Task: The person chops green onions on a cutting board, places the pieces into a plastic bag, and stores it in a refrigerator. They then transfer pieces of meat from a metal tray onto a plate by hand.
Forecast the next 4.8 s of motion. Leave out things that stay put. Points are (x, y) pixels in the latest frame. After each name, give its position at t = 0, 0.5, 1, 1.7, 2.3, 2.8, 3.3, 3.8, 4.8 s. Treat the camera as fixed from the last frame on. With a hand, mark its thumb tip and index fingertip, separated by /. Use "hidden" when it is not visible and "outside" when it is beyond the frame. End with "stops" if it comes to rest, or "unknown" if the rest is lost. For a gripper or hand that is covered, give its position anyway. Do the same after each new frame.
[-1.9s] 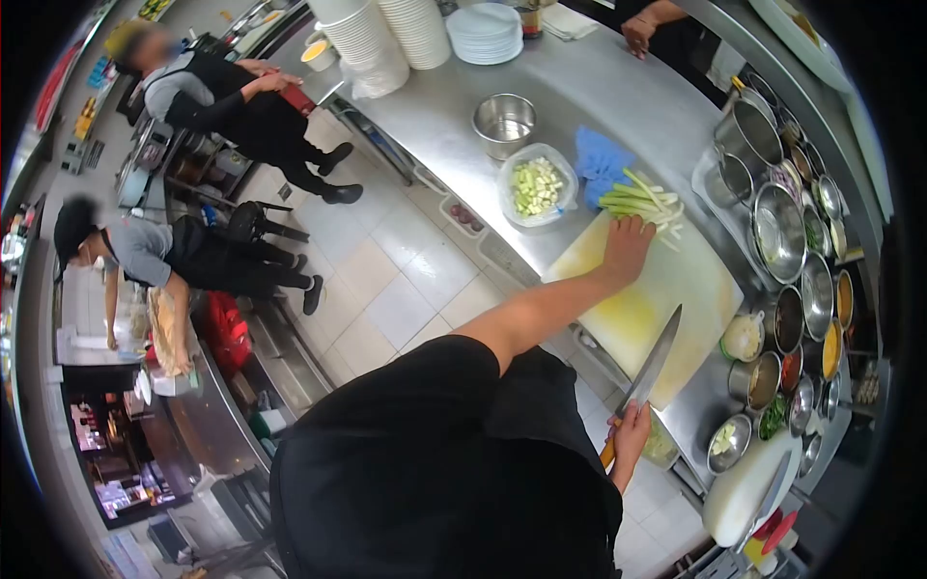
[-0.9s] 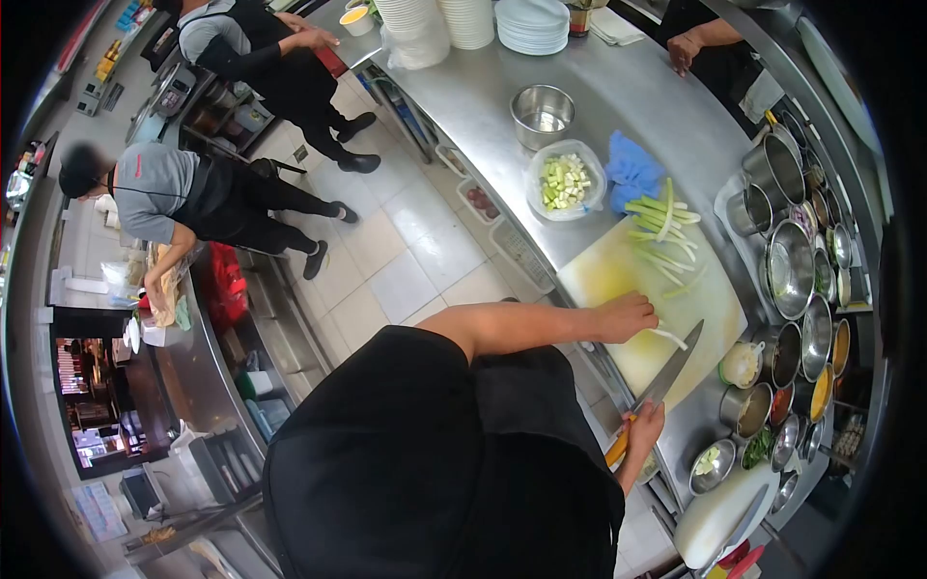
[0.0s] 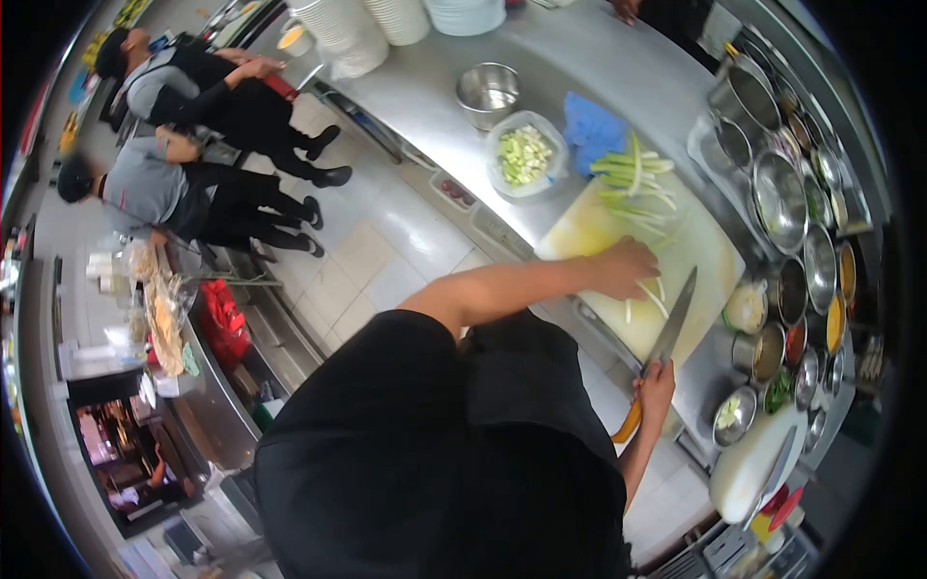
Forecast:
large knife with yellow handle: (662, 350) (667, 353) (652, 346) (647, 343) (645, 346) (645, 349) (638, 345) (632, 340) (624, 330)
left hand: (638, 295)/(658, 275) (645, 302)/(661, 273) (640, 299)/(653, 279) (635, 294)/(650, 277) (639, 295)/(654, 278) (641, 291)/(652, 283) (640, 291)/(651, 283) (635, 288)/(644, 280) (615, 287)/(623, 277)
right hand: (656, 356)/(651, 359) (662, 364)/(662, 368) (645, 362)/(647, 366) (641, 363)/(644, 365) (640, 366)/(643, 367) (640, 376)/(643, 376) (635, 370)/(637, 367) (628, 364)/(631, 362) (623, 355)/(626, 351)

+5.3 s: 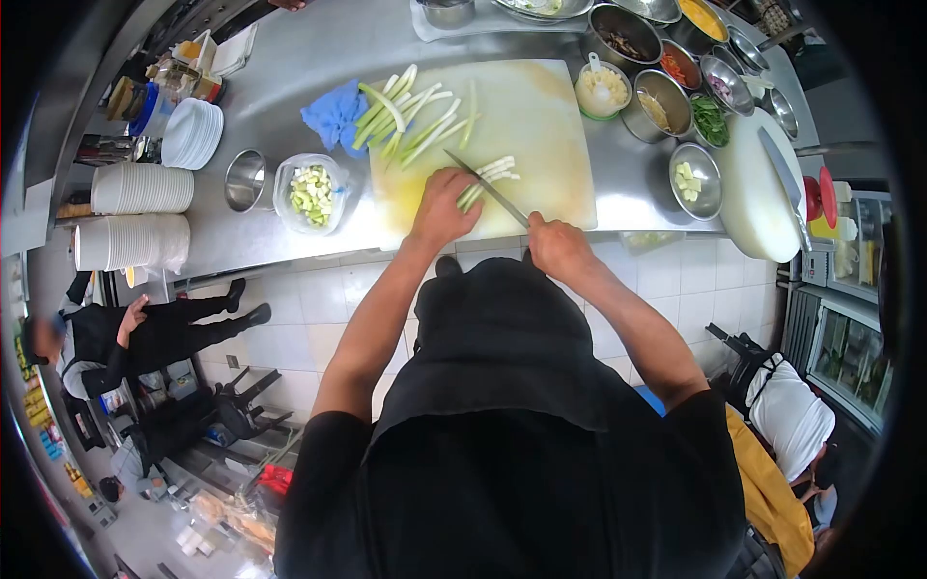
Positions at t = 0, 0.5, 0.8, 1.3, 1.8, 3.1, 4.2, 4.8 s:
large knife with yellow handle: (520, 219) (508, 225) (508, 230) (496, 236) (490, 240) (560, 213) (399, 214) (590, 211)
small bunch of green onions: (479, 185) (476, 184) (473, 188) (468, 189) (466, 191) (504, 174) (295, 181) hidden
left hand: (475, 195)/(474, 182) (467, 201)/(465, 188) (463, 206)/(458, 193) (448, 213)/(445, 204) (441, 220)/(439, 213) (534, 187)/(510, 145) (295, 167)/(281, 161) (484, 142)/(487, 133)
right hand: (533, 229)/(541, 226) (528, 243)/(528, 236) (533, 247)/(532, 240) (521, 249)/(521, 242) (511, 249)/(511, 243) (579, 224)/(583, 222) (412, 226)/(423, 223) (591, 227)/(597, 232)

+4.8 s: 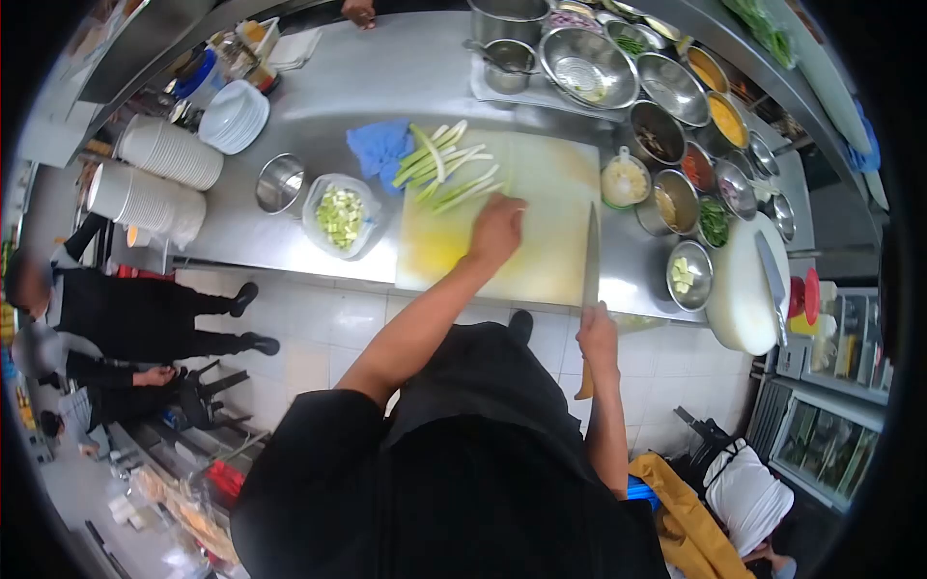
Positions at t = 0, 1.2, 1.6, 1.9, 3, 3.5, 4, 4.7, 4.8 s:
large knife with yellow handle: (591, 289) (553, 293) (545, 289) (542, 299) (530, 282) (519, 281) (515, 286) (503, 286) (504, 285)
small bunch of green onions: (465, 191) (473, 228) (481, 225) (478, 235) stops
single green onion stalk: (508, 194) (503, 172) stops
left hand: (515, 211)/(518, 203) (474, 232)/(478, 219) (493, 222)/(496, 215) (494, 235)/(498, 221) (493, 236)/(498, 223) (488, 235)/(490, 225) (478, 242)/(482, 230) (470, 244)/(473, 234) (469, 247)/(471, 233)
right hand: (590, 304)/(593, 309) (558, 308)/(564, 311) (557, 315)/(559, 310) (552, 321)/(557, 314) (546, 307)/(546, 298) (534, 309)/(534, 302) (530, 311)/(531, 304) (518, 307)/(519, 300) (522, 308)/(523, 300)

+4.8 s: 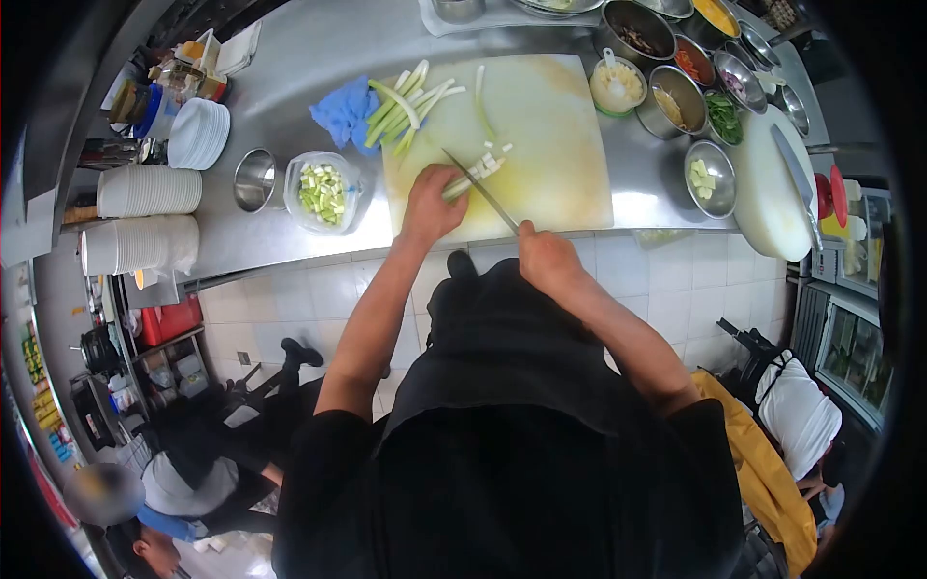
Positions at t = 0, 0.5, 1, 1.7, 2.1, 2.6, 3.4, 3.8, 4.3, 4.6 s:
large knife with yellow handle: (508, 221) (500, 226) (495, 232) (486, 232) (506, 227) (489, 245) (548, 230) (514, 245) (380, 228) (547, 199)
small bunch of green onions: (466, 179) (464, 180) (462, 183) (461, 180) (460, 182) (457, 182) (507, 174) (469, 177) (311, 176) hidden
left hand: (461, 189)/(458, 175) (454, 191)/(452, 180) (446, 196)/(444, 188) (438, 201)/(438, 194) (440, 202)/(434, 185) (432, 214)/(431, 205) (520, 172)/(510, 148) (476, 175)/(470, 152) (312, 167)/(302, 160) (462, 183)/(459, 168)
right hand: (532, 243)/(533, 233) (520, 247)/(521, 239) (518, 252)/(518, 243) (508, 247)/(509, 239) (521, 243)/(530, 240) (503, 263)/(508, 256) (548, 241)/(546, 242) (509, 249)/(508, 252) (379, 227)/(389, 228) (549, 215)/(556, 222)

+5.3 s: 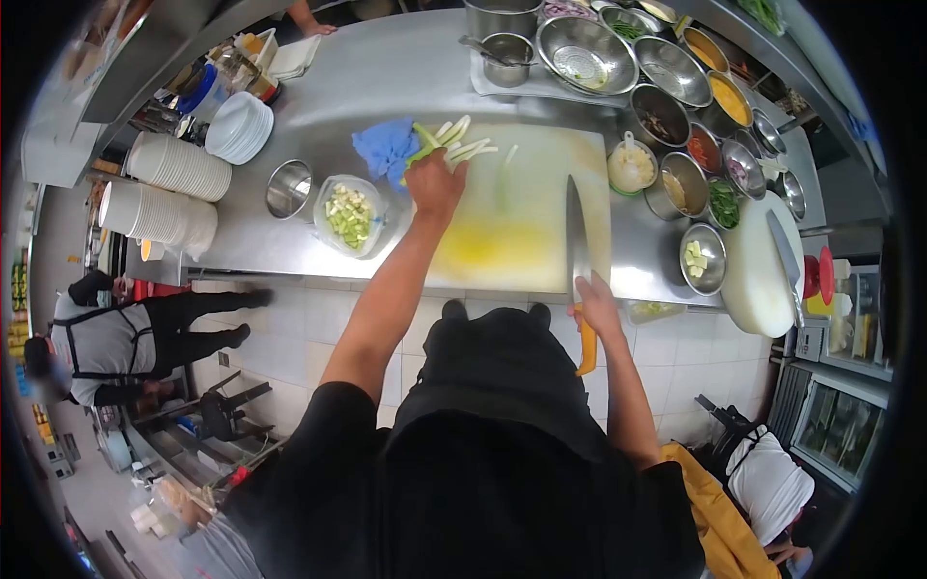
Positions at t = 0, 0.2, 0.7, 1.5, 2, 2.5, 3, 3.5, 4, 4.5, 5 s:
large knife with yellow handle: (581, 266) (581, 266) (580, 269) (564, 270) (545, 271) (551, 282) (544, 277) (538, 276) (532, 281) (524, 283) (515, 283)
small bunch of green onions: (439, 162) (444, 158) (464, 158) (485, 219) (488, 233) stops
left hand: (460, 164)/(448, 152) (455, 160)/(443, 145) (480, 167)/(474, 149) (484, 235)/(492, 212) (494, 237)/(498, 216) (506, 236)/(510, 224) (505, 233)/(510, 223) (500, 241)/(502, 229) (493, 246)/(494, 237) (488, 250)/(488, 241) (479, 257)/(480, 242)
right hand: (581, 273)/(579, 281) (580, 276)/(577, 280) (581, 275)/(577, 278) (567, 285)/(573, 285) (556, 296)/(559, 285) (568, 309)/(569, 302) (557, 299)/(559, 292) (554, 302)/(553, 295) (547, 307)/(548, 299) (540, 304)/(541, 296) (530, 304)/(532, 295)

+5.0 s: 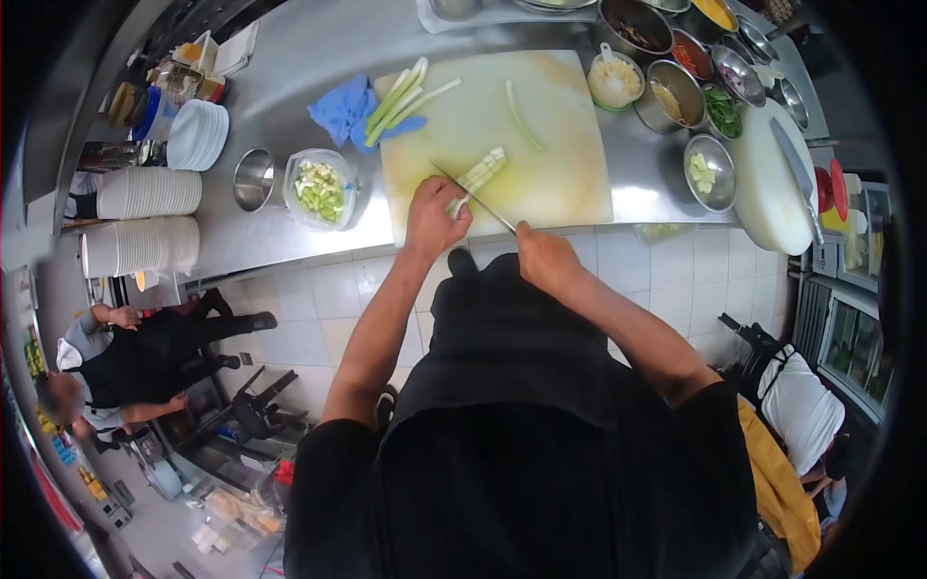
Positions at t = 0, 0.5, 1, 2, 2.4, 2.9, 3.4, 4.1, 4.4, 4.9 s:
large knife with yellow handle: (507, 224) (500, 230) (511, 217) (502, 223) (483, 248) (502, 221) (553, 206) (414, 203) (370, 202) (542, 188)
small bunch of green onions: (474, 179) (468, 184) (472, 177) (466, 179) (461, 180) (468, 177) (514, 162) (363, 164) (315, 183) hidden
left hand: (463, 203)/(460, 187) (457, 210)/(452, 199) (461, 205)/(451, 186) (428, 218)/(425, 205) (417, 227)/(414, 220) (457, 236)/(421, 200) (543, 169)/(522, 134) (361, 149)/(352, 131) (310, 168)/(306, 164) (412, 105)/(409, 90)
right hand: (528, 244)/(528, 234) (522, 248)/(523, 241) (534, 232)/(535, 225) (516, 236)/(524, 230) (502, 261)/(508, 255) (522, 237)/(527, 229) (558, 217)/(555, 219) (407, 202)/(413, 203) (369, 204)/(380, 202) (546, 205)/(553, 213)

